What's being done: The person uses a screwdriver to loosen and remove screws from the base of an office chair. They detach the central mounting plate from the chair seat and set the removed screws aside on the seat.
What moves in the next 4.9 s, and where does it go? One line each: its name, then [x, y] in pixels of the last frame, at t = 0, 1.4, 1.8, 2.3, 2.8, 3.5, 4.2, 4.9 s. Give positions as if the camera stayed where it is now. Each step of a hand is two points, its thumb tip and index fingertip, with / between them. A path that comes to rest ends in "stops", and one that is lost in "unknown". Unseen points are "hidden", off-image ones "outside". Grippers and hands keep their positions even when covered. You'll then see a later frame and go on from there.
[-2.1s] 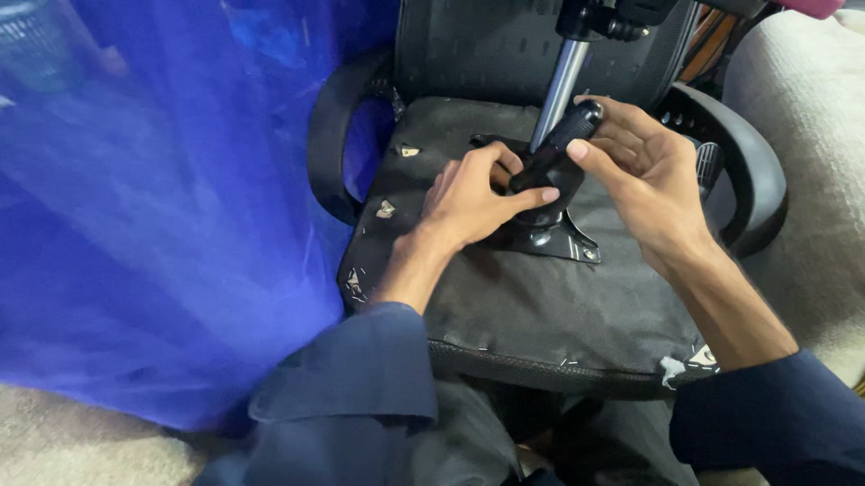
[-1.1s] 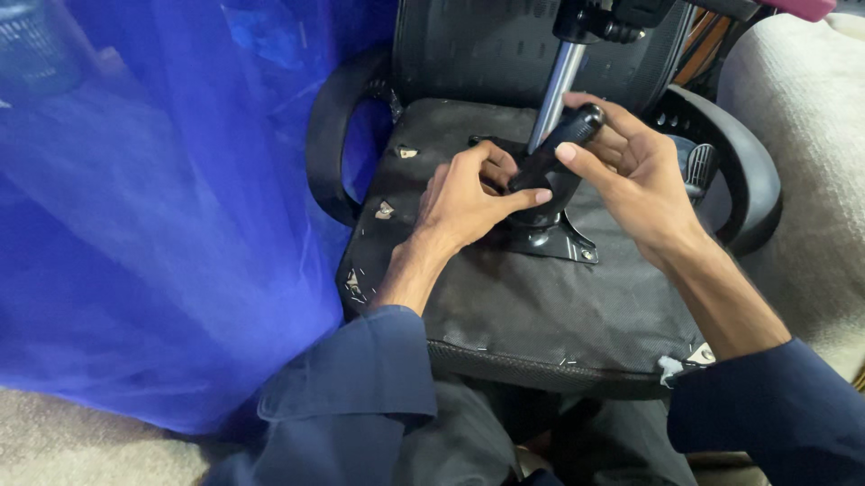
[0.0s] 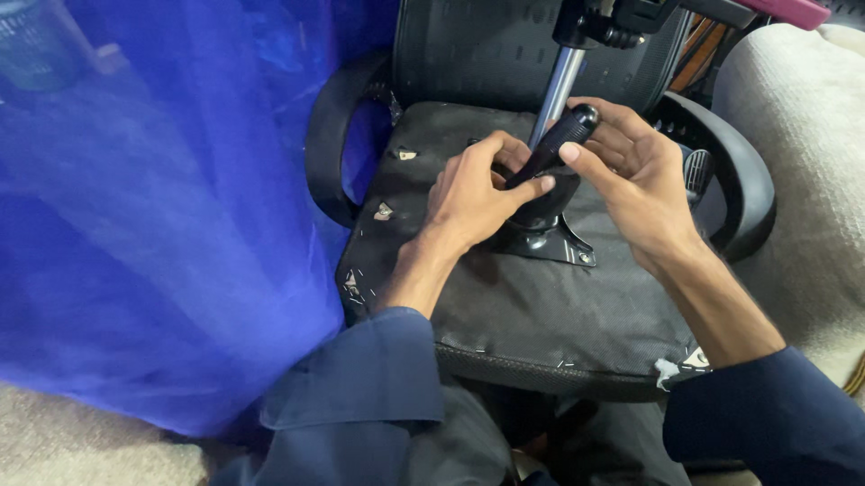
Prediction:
right hand: [568, 154]/[574, 106] [556, 156]/[560, 96] [564, 144]/[557, 97] [563, 150]/[556, 105] [569, 149]/[568, 98] [558, 156]/[562, 102] [561, 146]/[563, 100] [557, 155]/[557, 95]

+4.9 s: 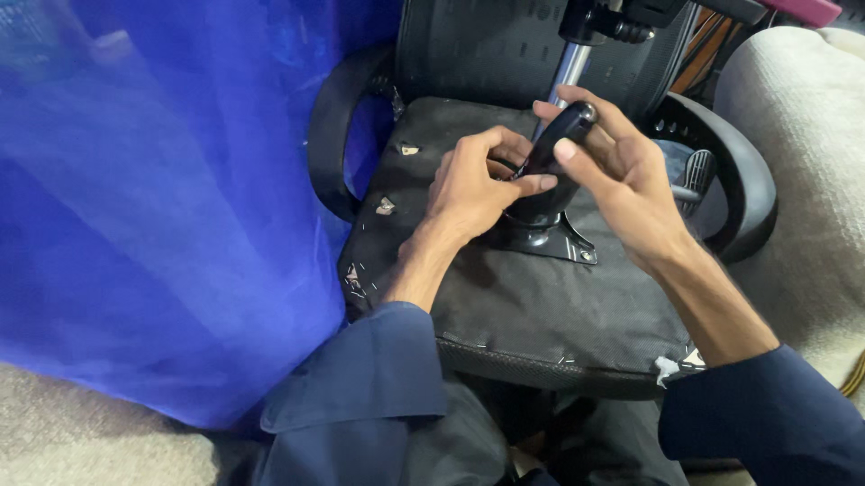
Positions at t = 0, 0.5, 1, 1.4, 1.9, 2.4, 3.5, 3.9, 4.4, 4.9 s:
black-handled screwdriver: [539, 159] [538, 162] [536, 159] [540, 163] [538, 167] [539, 169] [568, 158] [582, 177] [578, 181] [572, 180]
left hand: [550, 185]/[529, 159] [547, 188]/[521, 161] [554, 189]/[525, 170] [560, 188]/[526, 169] [554, 194]/[523, 167] [551, 197]/[523, 165] [464, 231]/[456, 213] [472, 231]/[463, 225] stops
right hand: [563, 151]/[563, 91] [555, 156]/[566, 88] [556, 158]/[568, 83] [564, 153]/[574, 87] [559, 156]/[564, 104] [554, 159]/[563, 105] [597, 135]/[618, 81] [605, 148]/[626, 99] [601, 154]/[621, 108] [595, 151]/[613, 104]

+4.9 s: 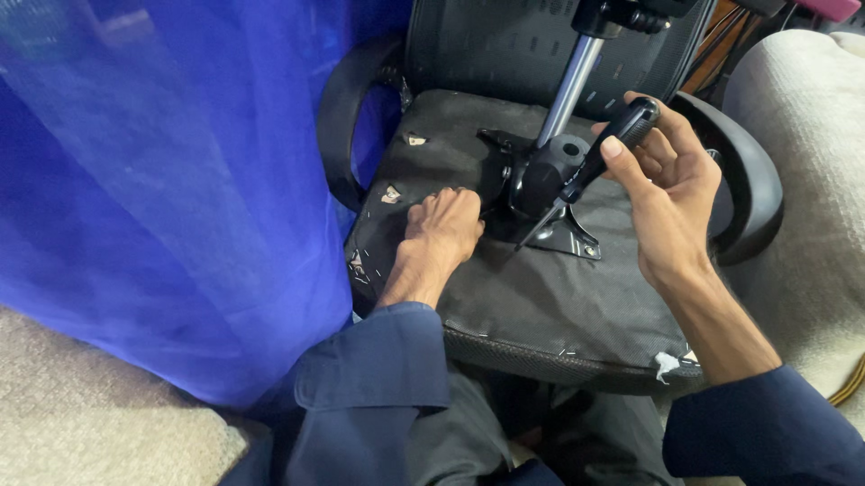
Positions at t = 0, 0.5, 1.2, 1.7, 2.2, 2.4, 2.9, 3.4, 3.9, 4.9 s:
black-handled screwdriver: [584, 177] [580, 177] [589, 178] [618, 179] [621, 226] [628, 210] [655, 165] [636, 212] [623, 229] [626, 229]
silver screw: hidden hidden [515, 236] [532, 255] [634, 323] [620, 306] [580, 257] stops
left hand: [481, 225]/[467, 214] [477, 227]/[470, 226] [509, 220]/[502, 219] [508, 204]/[501, 204] [494, 203]/[489, 197] [497, 202]/[490, 196] [498, 200]/[489, 200] [498, 199]/[489, 201] [500, 201]/[493, 202] [500, 212]/[492, 212]
right hand: [609, 147]/[628, 101] [604, 151]/[624, 104] [616, 148]/[636, 101] [658, 129]/[678, 95] [597, 160]/[594, 145] [625, 137]/[618, 129] [700, 115]/[688, 102] [594, 190]/[597, 175] [580, 226]/[597, 197] [583, 229]/[592, 205]

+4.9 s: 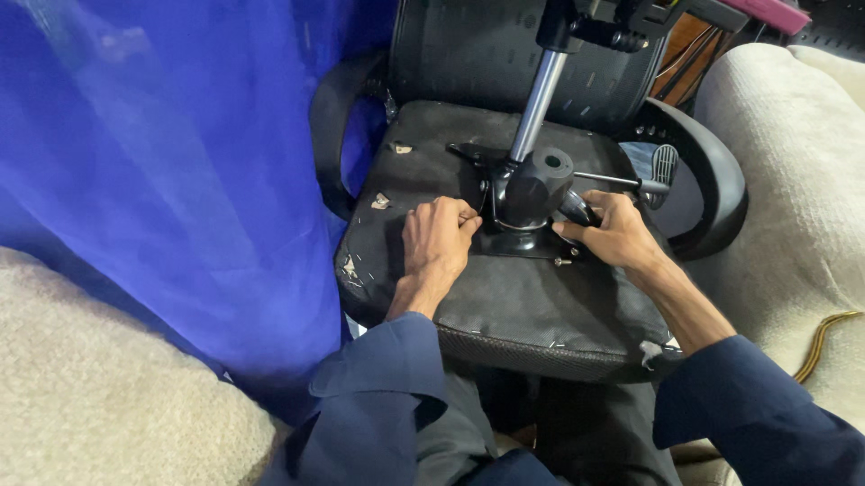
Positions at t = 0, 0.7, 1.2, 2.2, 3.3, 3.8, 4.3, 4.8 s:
silver screw: hidden hidden hidden hidden [511, 249] [535, 265] [537, 274] [537, 274]
left hand: [481, 217]/[474, 217] [481, 215]/[473, 214] [478, 210]/[470, 209] [480, 218]/[473, 203] [478, 219]/[469, 210] [539, 270]/[528, 260] [477, 220]/[474, 214] [481, 233]/[477, 227]
right hand: [561, 232]/[569, 208] [573, 236]/[573, 215] [569, 234]/[580, 206] [574, 250]/[586, 214] [568, 242]/[571, 231] [562, 240]/[568, 226] [568, 235]/[573, 219] [571, 241]/[575, 223]

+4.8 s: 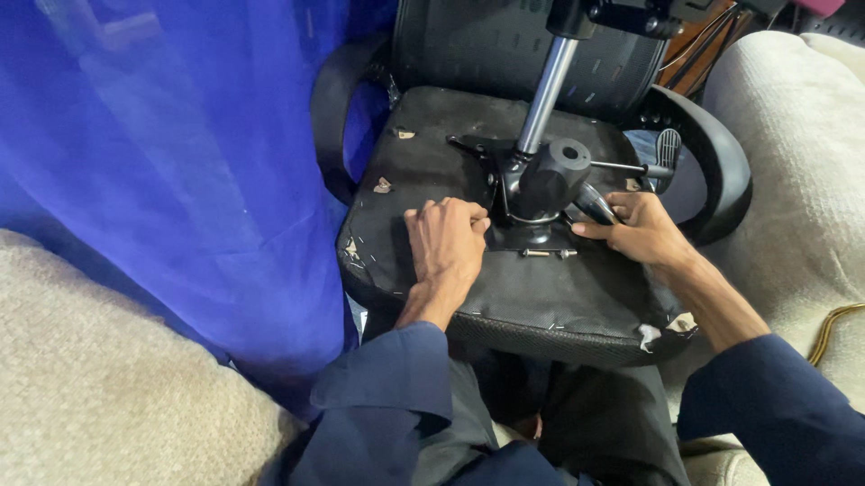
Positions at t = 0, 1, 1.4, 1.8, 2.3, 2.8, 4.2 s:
black-handled screwdriver: [622, 231] [629, 238] [636, 239] [640, 242] [639, 241] [638, 246] [622, 243]
black mounting plate with chrome column: [532, 188] [543, 195] [547, 195] [550, 201] [553, 203] [547, 199] [534, 195]
black office chair: [514, 224] [514, 224] [511, 214] [513, 221] [512, 218] [508, 219] [497, 215]
left hand: [488, 221]/[484, 215] [498, 229]/[494, 227] [506, 230]/[500, 228] [513, 232]/[501, 223] [517, 226]/[498, 215] [509, 223]/[494, 215] [493, 218]/[484, 215]
right hand: [578, 231]/[581, 213] [588, 241]/[597, 222] [591, 235]/[607, 214] [585, 239]/[609, 229] [590, 239]/[607, 208] [582, 237]/[603, 210] [570, 235]/[580, 215]

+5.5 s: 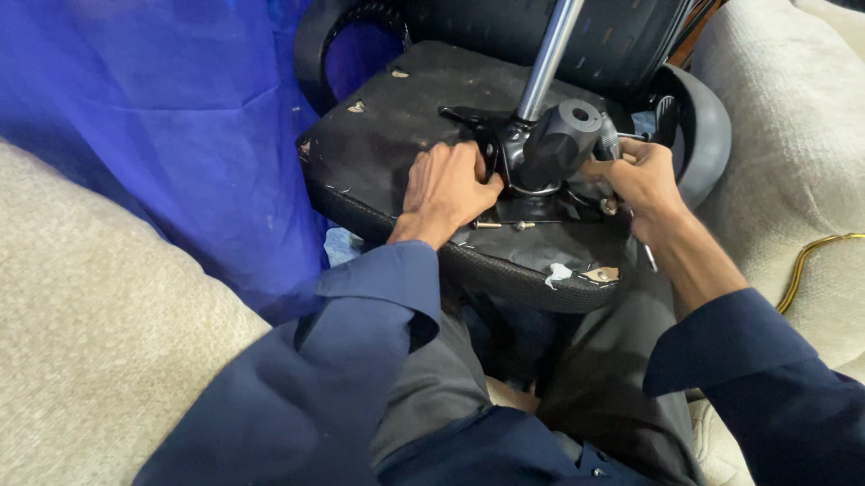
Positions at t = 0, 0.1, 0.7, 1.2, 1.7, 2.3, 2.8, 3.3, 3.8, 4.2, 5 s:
black-handled screwdriver: [626, 196] [617, 192] [623, 205] [636, 170] [630, 176] [633, 175] [635, 174] [636, 177] [612, 202] [625, 210] [646, 171]
left hand: [494, 179]/[477, 176] [495, 180]/[479, 185] [499, 186]/[484, 193] [525, 186]/[513, 192] [598, 243]/[587, 231] [621, 247]/[613, 231] [621, 246]/[612, 229] [582, 189]/[575, 191] [503, 182]/[500, 181] [510, 187]/[505, 190] [620, 232]/[615, 213]
right hand: [584, 166]/[584, 152] [576, 176]/[578, 169] [572, 182]/[574, 177] [646, 113]/[619, 121] [659, 107]/[622, 118] [674, 101]/[628, 108] [674, 103]/[624, 109] [648, 112]/[621, 120] [595, 164]/[584, 164] [604, 168]/[601, 174] [676, 96]/[643, 104]

